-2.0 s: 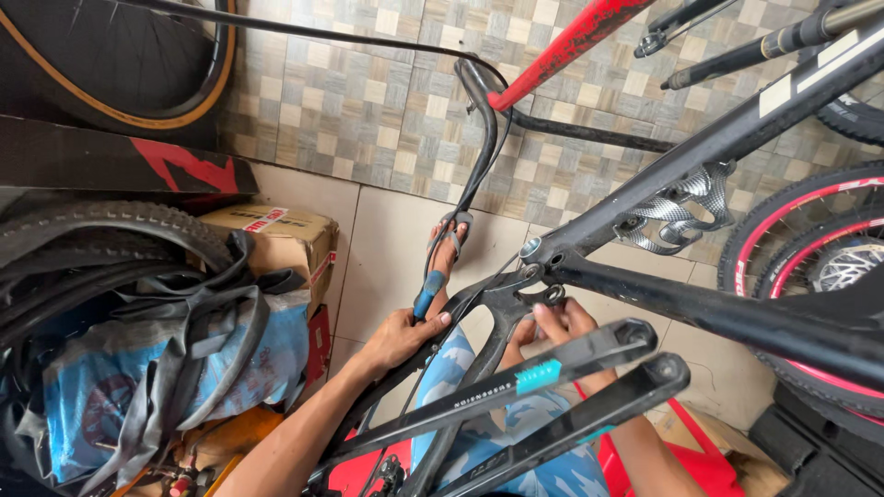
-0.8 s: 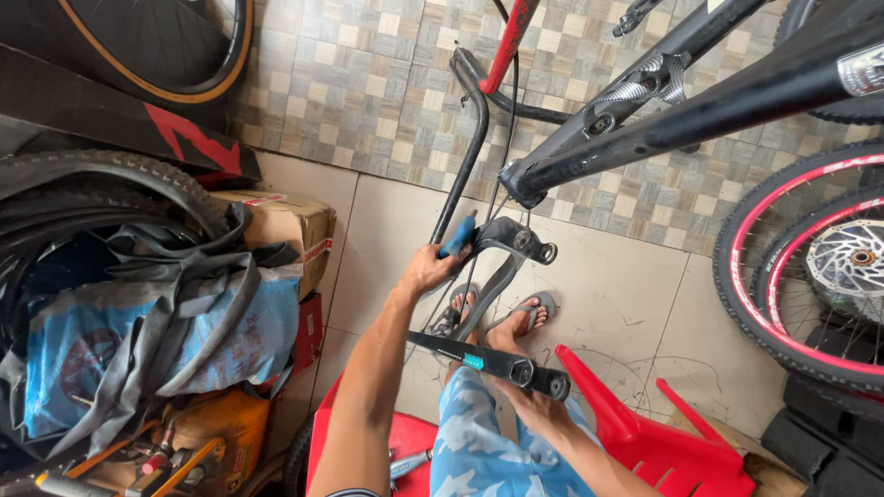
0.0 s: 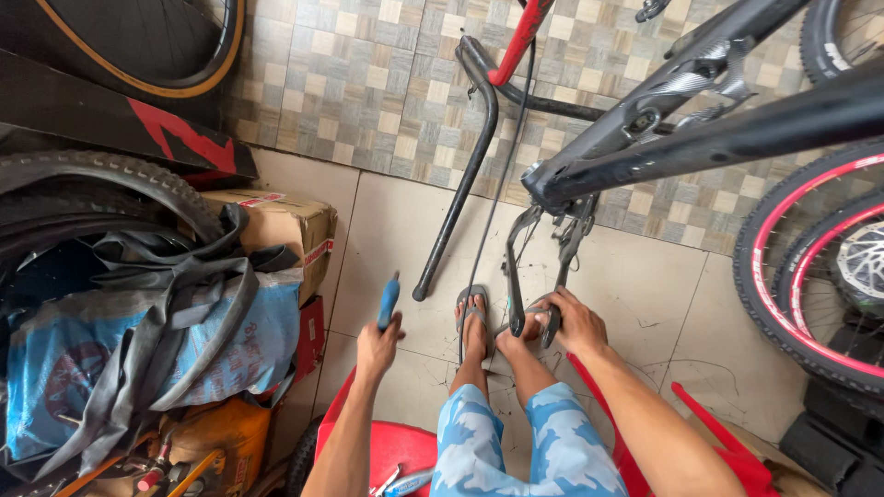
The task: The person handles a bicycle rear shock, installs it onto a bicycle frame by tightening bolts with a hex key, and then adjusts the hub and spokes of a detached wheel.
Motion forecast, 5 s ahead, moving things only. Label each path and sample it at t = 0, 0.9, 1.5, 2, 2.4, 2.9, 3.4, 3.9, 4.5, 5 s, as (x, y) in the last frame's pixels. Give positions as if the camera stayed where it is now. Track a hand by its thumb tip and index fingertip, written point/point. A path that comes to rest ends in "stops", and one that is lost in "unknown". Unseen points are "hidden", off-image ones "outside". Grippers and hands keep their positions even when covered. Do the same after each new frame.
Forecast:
black bicycle rear swingarm: (550, 262) (509, 214) (501, 188) (501, 188) (501, 188) (501, 188) (501, 188) hidden hidden hidden
blue-handled hex key: (388, 302) (404, 339) (416, 338) (467, 358) (578, 388) (863, 405) outside outside outside outside
small metal pivot bolt: hidden hidden hidden (582, 282) (684, 324) (883, 347) outside outside outside outside
left hand: (398, 314)/(397, 330) (414, 352)/(417, 361) (426, 349)/(425, 367) (460, 379)/(451, 377) (564, 418)/(544, 407) (848, 442)/(799, 419) outside outside outside outside
right hand: (537, 317)/(545, 306) (507, 280)/(490, 255) (482, 283)/(486, 258) (561, 287)/(567, 280) (667, 332)/(671, 306) (863, 353)/(860, 326) outside outside outside outside

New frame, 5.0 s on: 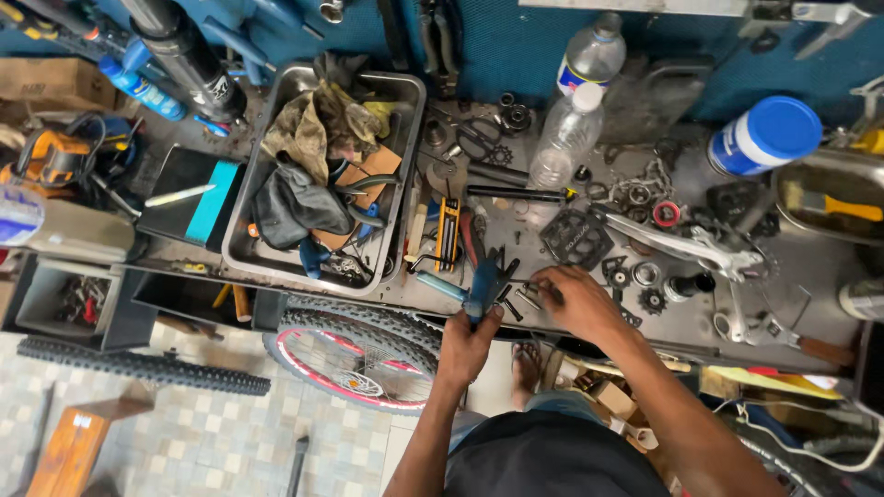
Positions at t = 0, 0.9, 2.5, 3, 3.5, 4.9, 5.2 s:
blue-handled hex key: (482, 289) (303, 282) outside outside (169, 5) hidden hidden
left hand: (498, 311)/(486, 335) (364, 288)/(358, 275) unknown
right hand: (542, 297)/(536, 278) (402, 308)/(396, 288) (135, 32)/(130, 19) (139, 34)/(135, 22) (199, 63)/(197, 49) (359, 432)/(356, 408) (430, 413)/(428, 392)

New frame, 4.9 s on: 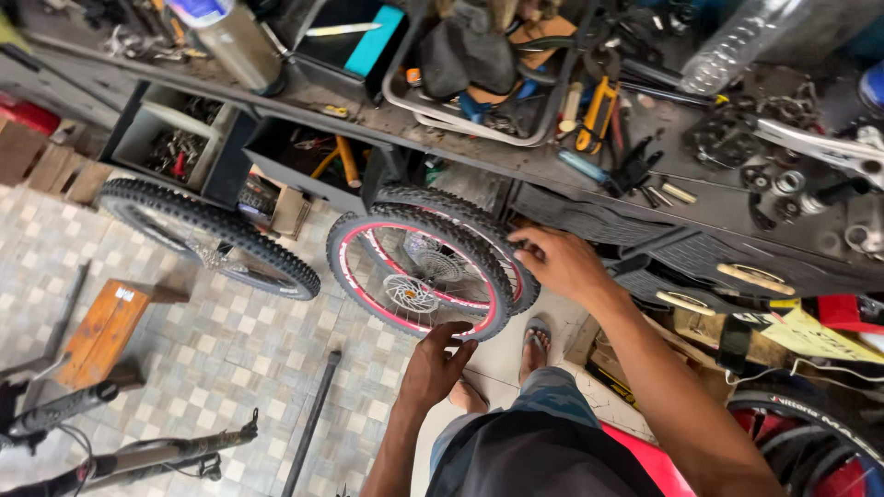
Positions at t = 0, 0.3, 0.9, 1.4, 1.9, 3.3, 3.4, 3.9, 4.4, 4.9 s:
red-rimmed rear wheel with cassette: (449, 253) (449, 253) (449, 253) (453, 263) (460, 300) (628, 359) (621, 376) outside outside outside
red-rimmed front wheel with disc rotor: (417, 276) (417, 276) (417, 276) (418, 291) (424, 322) (396, 249) (399, 247) (413, 252) stops
left hand: (471, 341)/(466, 324) (529, 318)/(521, 300) (457, 251)/(461, 237) (469, 275)/(471, 263) (466, 335)/(464, 329) (443, 244)/(435, 215) (481, 254)/(474, 225) outside/(714, 446) outside outside
right hand: (517, 257)/(512, 238) (569, 265)/(564, 250) (448, 225)/(449, 188) (449, 245)/(467, 212) (464, 304)/(479, 277) (698, 425)/(709, 380) (709, 436)/(713, 378) outside outside outside

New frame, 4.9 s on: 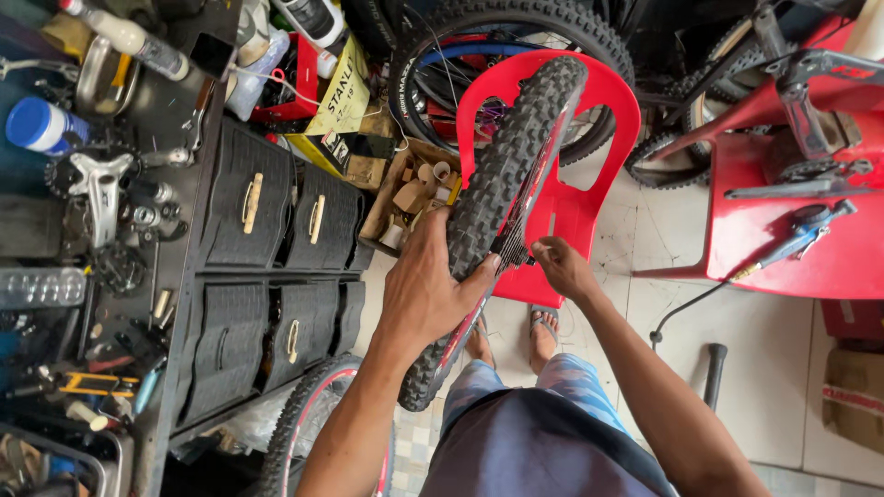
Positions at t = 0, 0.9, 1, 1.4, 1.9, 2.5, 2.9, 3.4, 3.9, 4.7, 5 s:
red-rimmed rear wheel with cassette: (495, 232) (472, 227) (469, 230) (470, 233) (471, 235) (474, 235) (473, 237) (489, 236) (484, 238) (484, 239) (495, 241)
left hand: (496, 262)/(447, 212) (443, 230)/(447, 231) (443, 231)/(447, 232) (444, 232)/(449, 235) (448, 229)/(455, 234) (449, 224)/(456, 232) (450, 215)/(458, 223) (455, 220)/(454, 225) (452, 224)/(456, 221) (452, 219)/(454, 223) (460, 212)/(454, 239)
right hand: (534, 246)/(544, 242) (525, 251)/(522, 259) (526, 247)/(521, 263) (525, 241)/(515, 267) (531, 244)/(519, 271) (533, 241)/(525, 269) (529, 245)/(521, 273) (520, 252)/(527, 254) (528, 243)/(532, 267) (520, 251)/(524, 256) (522, 255)/(528, 259)

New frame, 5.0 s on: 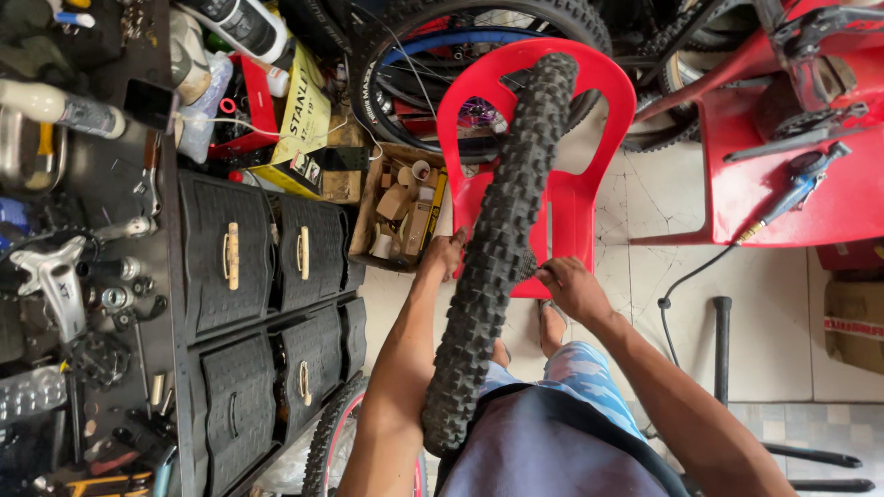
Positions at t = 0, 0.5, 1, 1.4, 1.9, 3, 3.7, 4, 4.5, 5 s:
red-rimmed rear wheel with cassette: (500, 251) (543, 250) (555, 249) (555, 248) (543, 256) (488, 255) stops
left hand: (460, 228)/(457, 256) (463, 241)/(466, 248) (474, 239)/(475, 237) (477, 233)/(472, 244) (472, 230)/(471, 245) (432, 251)/(433, 254) (443, 236)/(453, 233) (452, 239)/(459, 235) (450, 251)/(469, 238) (455, 247)/(457, 232)
right hand: (540, 271)/(545, 273) (550, 258)/(558, 281) (559, 260)/(565, 281) (557, 270)/(557, 280) (565, 285)/(560, 279) (562, 258)/(553, 289) (559, 277)/(561, 268) (566, 258)/(560, 287) (560, 266)/(559, 279) (563, 260)/(564, 286)

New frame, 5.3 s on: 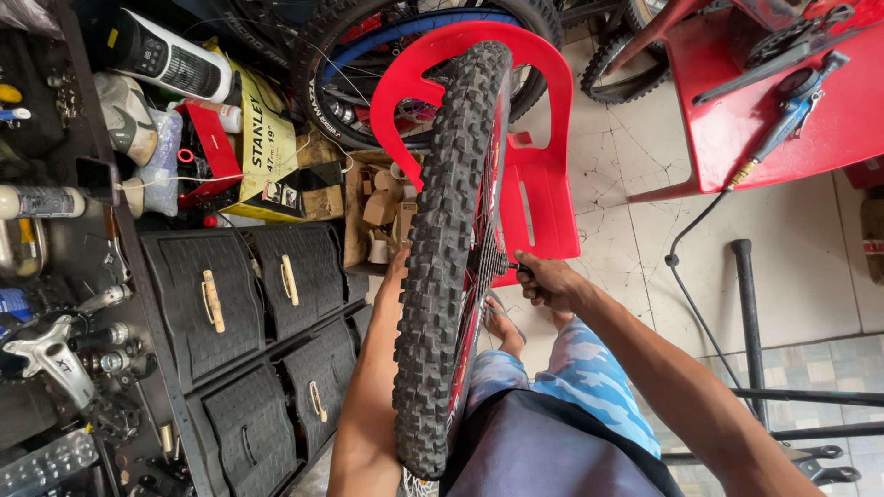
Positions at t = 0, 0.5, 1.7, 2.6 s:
left hand: (404, 260)/(412, 244) (409, 248)/(421, 237) (415, 239)/(431, 232) (416, 239)/(433, 236)
right hand: (518, 249)/(532, 277) (514, 271)/(522, 264) stops

